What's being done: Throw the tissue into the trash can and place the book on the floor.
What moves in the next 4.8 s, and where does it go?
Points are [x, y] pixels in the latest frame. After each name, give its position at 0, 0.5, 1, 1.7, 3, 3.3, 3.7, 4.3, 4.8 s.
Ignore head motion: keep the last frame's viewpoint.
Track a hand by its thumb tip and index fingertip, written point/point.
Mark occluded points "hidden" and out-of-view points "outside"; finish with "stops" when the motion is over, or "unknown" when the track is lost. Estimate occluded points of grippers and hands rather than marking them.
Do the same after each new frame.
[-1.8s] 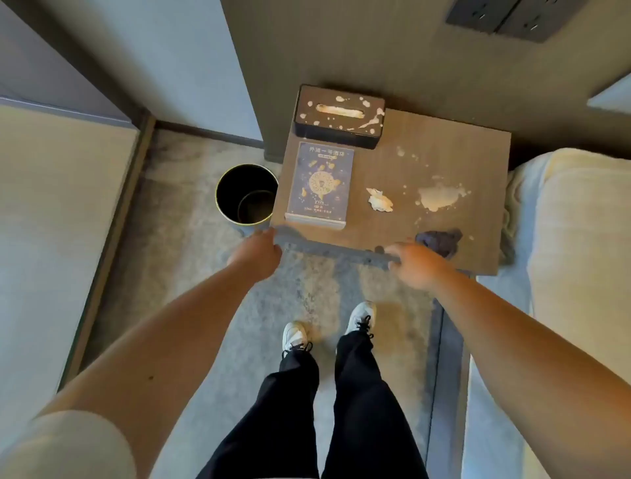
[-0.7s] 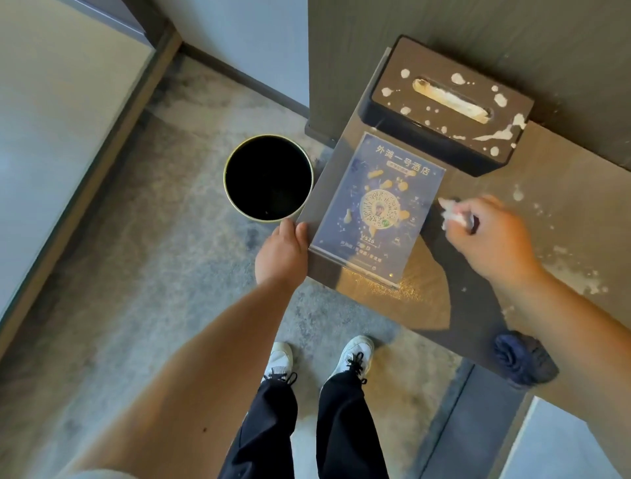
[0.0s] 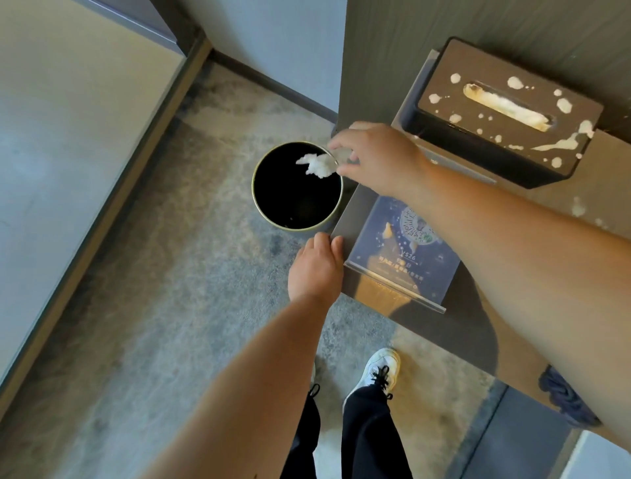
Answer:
crumpled white tissue: [318, 165] [308, 180] stops
blue book-like acrylic sign: [410, 240] [410, 240] [410, 240] [417, 221] [196, 396] [220, 380] [223, 374] [224, 369] [227, 366]
left hand: [336, 237]/[328, 251] [335, 236]/[330, 249] [340, 218]/[330, 215] [364, 211]/[357, 228] [176, 424]/[187, 435] [206, 402]/[218, 406] [211, 395]/[219, 399] [212, 391]/[219, 393] [191, 412]/[195, 415]
right hand: [341, 162]/[332, 144] [496, 227]/[499, 221] [475, 245]/[459, 254] [463, 228]/[455, 250] [211, 369]/[219, 375] [226, 360]/[234, 362] [228, 355]/[236, 357] [231, 351]/[237, 354] [206, 373]/[214, 359]

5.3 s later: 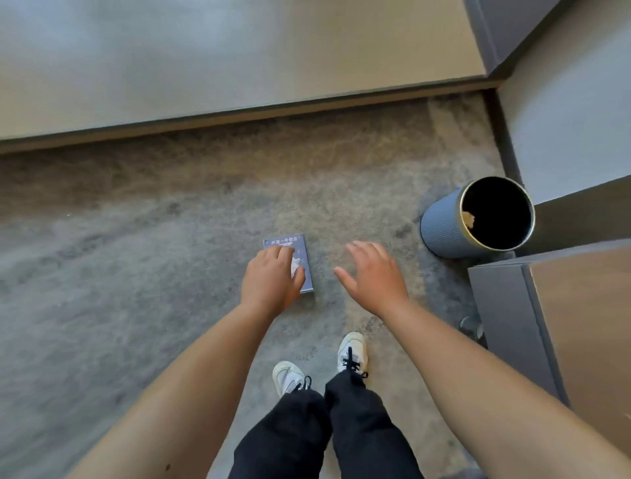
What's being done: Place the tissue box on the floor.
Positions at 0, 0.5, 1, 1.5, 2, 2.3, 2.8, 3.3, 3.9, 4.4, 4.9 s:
dark brown tissue box: outside outside outside outside outside outside outside [484, 192] [366, 243] [344, 251] [344, 253]
left hand: [300, 267]/[289, 253] [433, 245]/[418, 216] [604, 277]/[592, 248] outside outside outside outside [458, 220]/[431, 172] [354, 266]/[332, 248] [335, 269]/[317, 255] [328, 271]/[314, 257]
right hand: [337, 267]/[350, 246] [472, 265]/[491, 243] outside outside outside outside outside [505, 235]/[548, 195] [385, 264]/[399, 232] [359, 266]/[374, 240] [357, 268]/[374, 244]

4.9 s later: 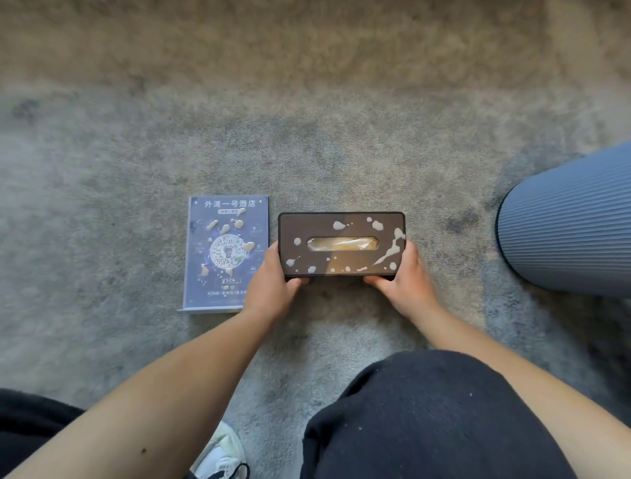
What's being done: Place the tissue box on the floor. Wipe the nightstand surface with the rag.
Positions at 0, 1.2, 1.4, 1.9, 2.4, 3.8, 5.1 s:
dark brown tissue box: [341, 244] [389, 263] stops
left hand: [303, 276]/[281, 244] [488, 232]/[455, 98] unknown
right hand: [362, 279]/[402, 236] outside unknown

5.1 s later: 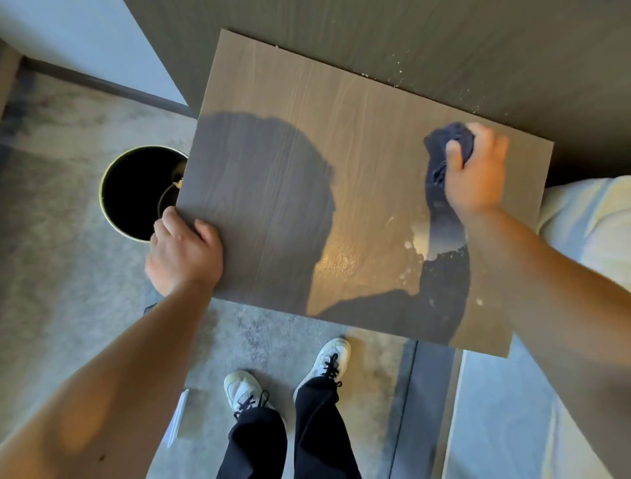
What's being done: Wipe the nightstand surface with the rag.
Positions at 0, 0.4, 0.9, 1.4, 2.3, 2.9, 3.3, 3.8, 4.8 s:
dark blue rag: [451, 145] [387, 191] [310, 301] [512, 164] [297, 322] [529, 206] [422, 263] [337, 323] [359, 324]
left hand: [196, 222]/[172, 212] [196, 222]/[169, 212] [200, 221]/[163, 202] [274, 227]/[241, 198] [274, 229]/[242, 197] stops
right hand: [456, 144]/[470, 127] [384, 203]/[393, 194] [309, 313]/[312, 291] [518, 166]/[538, 157] [306, 335]/[303, 329] [535, 207]/[548, 194] [422, 282]/[424, 259] [349, 337]/[342, 313] [367, 341]/[361, 314]

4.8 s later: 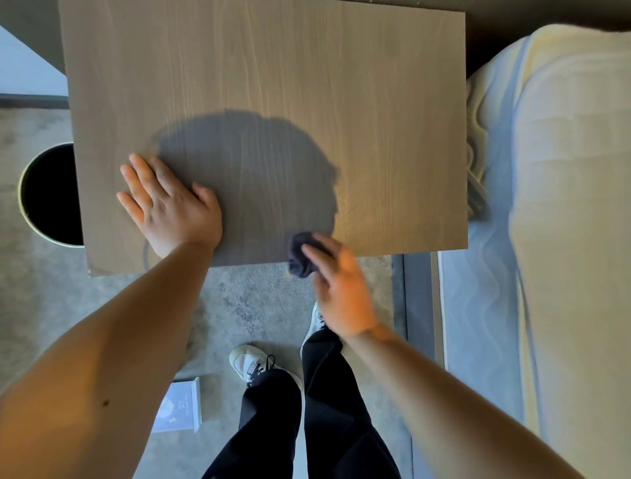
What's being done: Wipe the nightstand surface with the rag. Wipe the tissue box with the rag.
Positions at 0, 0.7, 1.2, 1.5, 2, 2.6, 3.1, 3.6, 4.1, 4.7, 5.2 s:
dark blue rag: [305, 254] [288, 245] [401, 174] [356, 157] [414, 196] [369, 235] [239, 328] [183, 364] [148, 316] [153, 306] [125, 378]
left hand: [193, 188]/[146, 161] [192, 187]/[145, 161] [194, 187]/[147, 161] [193, 188]/[146, 161] [193, 188]/[148, 162] [193, 189]/[152, 164] [192, 356]/[171, 329] [184, 422]/[181, 412] [143, 398]/[145, 394] [138, 381]/[128, 381] [150, 374]/[150, 368]
right hand: [316, 267]/[305, 244] [297, 262]/[288, 240] [405, 187]/[413, 164] [357, 180]/[354, 159] [416, 210]/[418, 185] [369, 253]/[367, 229] [246, 338]/[229, 325] [190, 363]/[170, 367] [151, 317]/[141, 315] [151, 307]/[143, 306] [134, 378]/[123, 373]

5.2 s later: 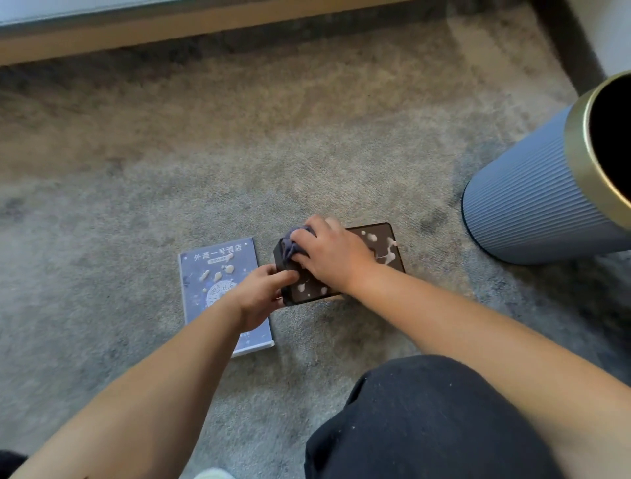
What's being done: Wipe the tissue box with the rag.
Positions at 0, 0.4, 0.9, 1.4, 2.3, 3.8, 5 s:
dark blue rag: [294, 245] [381, 233] [359, 255] [311, 299] [416, 257] [330, 287] [389, 240]
left hand: [299, 277]/[303, 274] [299, 277]/[300, 271] [299, 274]/[305, 277] [288, 261]/[305, 277] [298, 260]/[303, 272] [311, 260]/[318, 286] [305, 252]/[309, 277]
right hand: [296, 258]/[301, 239] [380, 233]/[384, 226] [358, 259]/[358, 246] [317, 312]/[317, 301] [418, 259]/[423, 255] [329, 296]/[328, 283] [389, 247]/[387, 236]

